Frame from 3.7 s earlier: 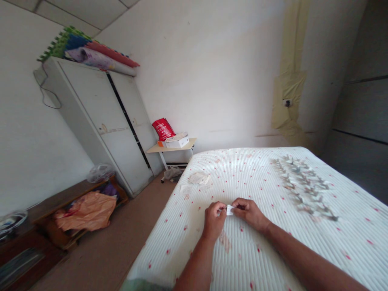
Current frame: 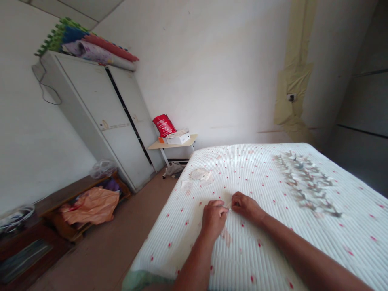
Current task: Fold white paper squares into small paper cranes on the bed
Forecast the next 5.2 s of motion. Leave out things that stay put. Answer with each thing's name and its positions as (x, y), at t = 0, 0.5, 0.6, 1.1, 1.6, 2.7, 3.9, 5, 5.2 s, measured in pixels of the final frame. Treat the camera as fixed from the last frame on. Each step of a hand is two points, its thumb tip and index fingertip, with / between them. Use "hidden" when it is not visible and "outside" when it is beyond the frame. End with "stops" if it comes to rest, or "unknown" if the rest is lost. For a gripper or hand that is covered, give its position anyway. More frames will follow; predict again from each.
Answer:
left hand: (223, 213)/(229, 211) (223, 214)/(230, 212) (223, 215)/(231, 212) (223, 215)/(231, 212) (224, 216)/(231, 214) (226, 219)/(234, 217) (227, 219)/(233, 216) (231, 217)/(231, 215) (234, 219)/(231, 215)

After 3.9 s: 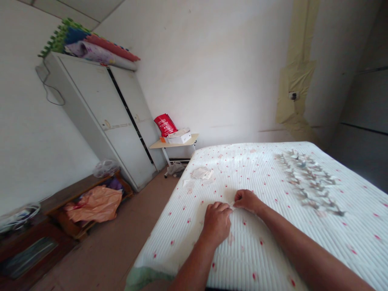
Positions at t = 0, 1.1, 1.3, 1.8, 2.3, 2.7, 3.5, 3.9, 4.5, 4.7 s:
right hand: (236, 205)/(236, 205) (241, 204)/(233, 205) (239, 206)/(234, 208) (243, 213)/(234, 211) (239, 214)/(234, 213) (236, 213)/(233, 215) (238, 209)/(237, 212) stops

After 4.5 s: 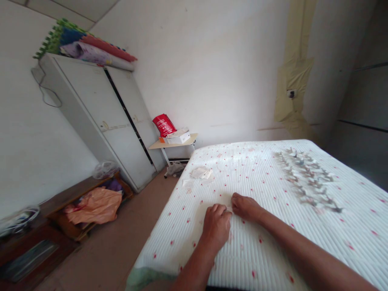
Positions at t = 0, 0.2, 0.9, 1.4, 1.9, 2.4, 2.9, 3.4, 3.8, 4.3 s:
left hand: (228, 220)/(232, 219) (229, 219)/(232, 219) (228, 219)/(233, 219) (229, 220)/(233, 219) (226, 222)/(230, 222) (228, 212)/(228, 212) stops

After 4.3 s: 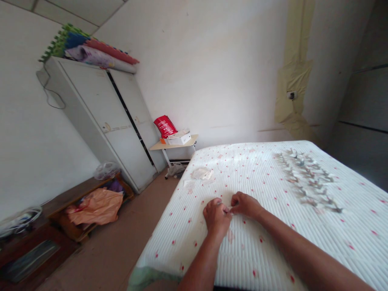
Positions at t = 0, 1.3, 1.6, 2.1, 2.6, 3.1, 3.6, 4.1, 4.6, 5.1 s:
left hand: (228, 214)/(228, 214) (230, 217)/(230, 211) (229, 216)/(230, 210) (225, 211)/(229, 209) (224, 209)/(227, 204) (222, 209)/(223, 199) (223, 213)/(228, 211) (224, 214)/(228, 209) (223, 214)/(227, 212) (223, 214)/(227, 213)
right hand: (233, 209)/(234, 207) (240, 208)/(231, 208) (236, 207)/(231, 209) (234, 204)/(230, 207) (231, 203)/(228, 202) (233, 206)/(229, 206) (234, 207)/(230, 209) (236, 211)/(231, 212) stops

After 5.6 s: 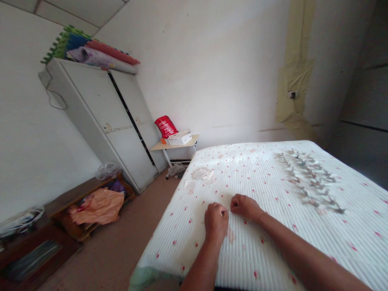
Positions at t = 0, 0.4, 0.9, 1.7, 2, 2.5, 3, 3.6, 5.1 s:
left hand: (223, 212)/(227, 214) (225, 212)/(226, 213) (223, 212)/(226, 213) (223, 221)/(232, 217) stops

